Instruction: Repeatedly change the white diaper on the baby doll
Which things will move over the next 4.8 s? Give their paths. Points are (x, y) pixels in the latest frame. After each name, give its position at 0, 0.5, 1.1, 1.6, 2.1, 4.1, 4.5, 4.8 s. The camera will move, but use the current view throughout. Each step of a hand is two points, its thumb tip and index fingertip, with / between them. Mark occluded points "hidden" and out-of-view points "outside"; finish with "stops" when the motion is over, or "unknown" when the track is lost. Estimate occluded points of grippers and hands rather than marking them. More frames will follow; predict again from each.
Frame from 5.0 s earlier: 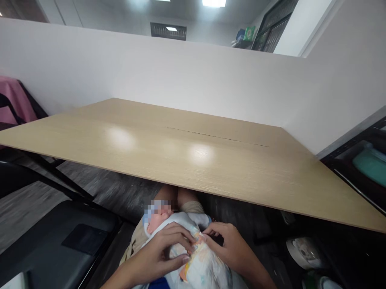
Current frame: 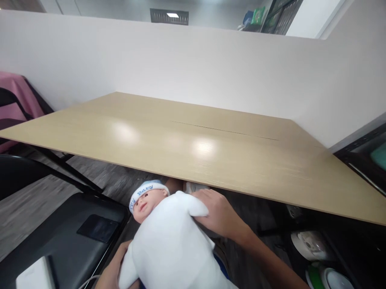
baby doll in white outfit: (174, 250) (214, 188) (208, 156) (209, 128) (208, 121) (210, 118) stops
white diaper with orange print: (194, 188) (194, 188) (194, 188) hidden hidden (203, 225) (208, 205) (201, 200)
left hand: (141, 269)/(145, 243) (184, 173)/(185, 161) (183, 148)/(175, 146) (191, 125)/(184, 122) (187, 121)/(184, 116) (203, 219)/(203, 214) (199, 223)/(200, 213) (193, 203)/(194, 201)
right hand: (195, 211)/(190, 202) (243, 178)/(245, 177) (236, 160)/(238, 160) (228, 134)/(233, 137) unknown

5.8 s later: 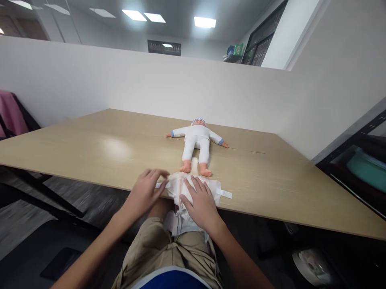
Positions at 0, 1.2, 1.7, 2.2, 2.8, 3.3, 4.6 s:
baby doll in white outfit: (197, 134) (194, 120) (190, 121) (190, 122) (196, 130) (196, 135) (196, 142)
white diaper with orange print: (188, 207) (188, 178) (190, 156) (189, 148) (191, 147) (191, 147) (194, 133)
left hand: (166, 187)/(167, 184) (211, 134)/(214, 131) (209, 121)/(211, 119) (207, 127)/(211, 124) (195, 149)/(199, 141) (174, 160)/(187, 155) (188, 131)/(187, 135)
right hand: (181, 194)/(184, 179) (184, 176)/(185, 163) (187, 146)/(187, 140) (198, 144)/(195, 144) (205, 148)/(201, 140) (214, 162)/(204, 160) (207, 135)/(207, 139)

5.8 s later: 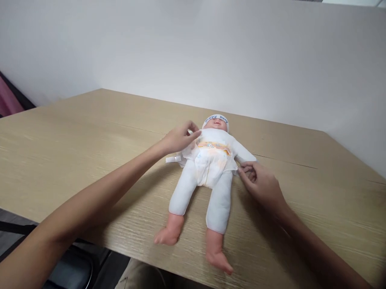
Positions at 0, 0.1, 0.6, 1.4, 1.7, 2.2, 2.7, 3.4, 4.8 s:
white diaper with orange print: (210, 163) (211, 165) (210, 170) (209, 168) (215, 166) (209, 165) (188, 157) (198, 165) (202, 164)
left hand: (202, 133)/(198, 134) (214, 137)/(212, 136) (235, 168)/(232, 154) (233, 168)/(234, 147) (225, 155)/(224, 139) (199, 138)/(192, 143) (188, 154)/(194, 145) (179, 154)/(174, 153) unknown
right hand: (239, 167)/(242, 167) (239, 172)/(244, 172) (238, 173)/(247, 180) (227, 148)/(228, 151) (230, 166)/(225, 149) (229, 163)/(222, 148) (198, 153)/(191, 152) (193, 154)/(190, 149) (197, 144)/(201, 131)

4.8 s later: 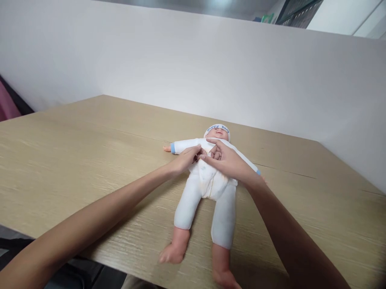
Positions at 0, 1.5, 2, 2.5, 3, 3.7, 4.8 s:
right hand: (201, 154)/(204, 141) (213, 201)/(214, 197) (211, 207)/(215, 197) (223, 194)/(232, 189) (218, 196)/(217, 195) (218, 195)/(224, 203) (238, 163)/(244, 151)

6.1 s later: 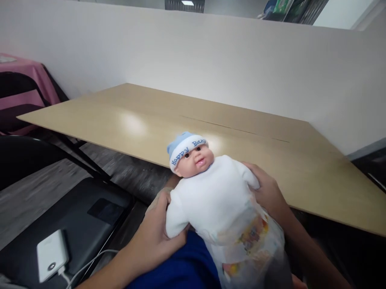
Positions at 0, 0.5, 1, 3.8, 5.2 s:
baby doll in white outfit: (223, 210) (192, 239) (193, 235) (183, 225) (206, 234)
white diaper with orange print: (250, 253) (250, 253) (218, 264) (198, 191) hidden
left hand: (186, 226)/(175, 216) (162, 255)/(160, 237) (213, 251)/(218, 242) (223, 283)/(224, 255) (173, 214)/(177, 193)
right hand: (242, 181)/(236, 167) (213, 220)/(208, 212) (215, 222)/(218, 233) (213, 205)/(213, 202) (244, 207)/(239, 199)

